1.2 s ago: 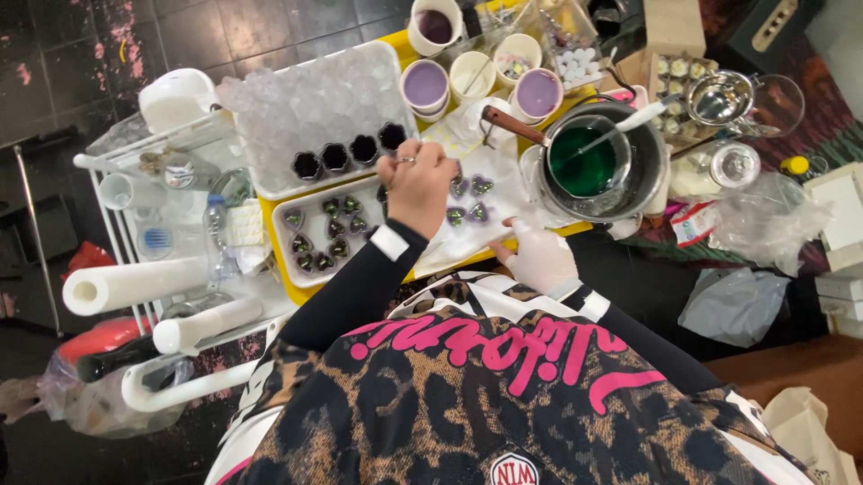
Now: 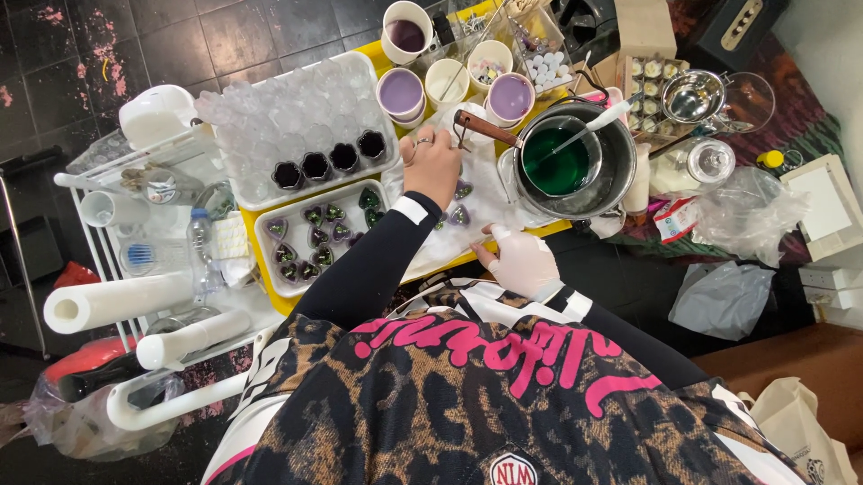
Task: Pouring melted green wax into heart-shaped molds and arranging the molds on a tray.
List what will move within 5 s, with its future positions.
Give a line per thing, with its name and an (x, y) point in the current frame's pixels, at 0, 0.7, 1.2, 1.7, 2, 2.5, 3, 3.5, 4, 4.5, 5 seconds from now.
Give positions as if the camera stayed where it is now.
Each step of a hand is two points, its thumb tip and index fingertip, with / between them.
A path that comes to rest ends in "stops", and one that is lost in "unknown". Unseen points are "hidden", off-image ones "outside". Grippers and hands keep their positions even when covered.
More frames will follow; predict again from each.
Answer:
heart-shaped mold with dark green wax: (276, 228) (276, 228) (276, 228) (292, 258) (318, 249) (400, 233) (413, 204) (440, 172) (440, 176) stops
left hand: (449, 161)/(451, 164) (313, 258)/(300, 253) (320, 250)/(288, 251) (312, 252)/(284, 246) (339, 248)/(313, 233) (412, 234)/(395, 213) (424, 212)/(410, 189) (442, 184)/(432, 164) (443, 179)/(439, 166) (432, 200)/(435, 179) (330, 281)/(323, 270)
right hand: (474, 248)/(485, 231) (459, 251)/(469, 235) (454, 266)/(465, 251) (466, 266)/(475, 252) (475, 261)/(487, 247) (454, 219)/(454, 207) (463, 189)/(453, 161) (474, 181)/(461, 146) (470, 187)/(463, 149) (472, 189)/(464, 160) (483, 183)/(473, 171)

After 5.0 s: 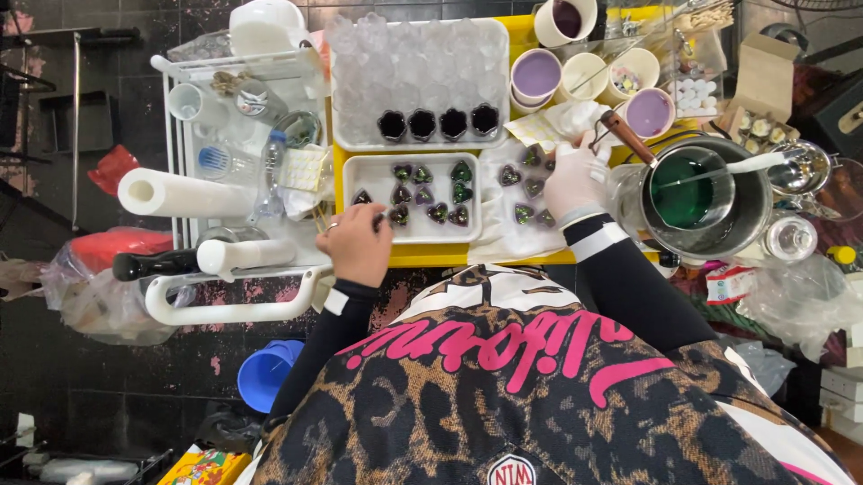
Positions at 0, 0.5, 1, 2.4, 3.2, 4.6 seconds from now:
purple heart-shaped mold with dark wax: (508, 175) (508, 175) (508, 175) (508, 175) (508, 175) (397, 180)
left hand: (385, 224)/(381, 212) (393, 228)/(389, 217) (423, 215)/(420, 204) (424, 211)/(422, 199) (409, 220)/(404, 206) (377, 238)/(372, 227)
right hand: (561, 174)/(554, 160) (551, 181)/(551, 164) (504, 218)/(505, 212) (497, 204)/(510, 172) (499, 199)/(508, 172) (410, 198)/(402, 175)

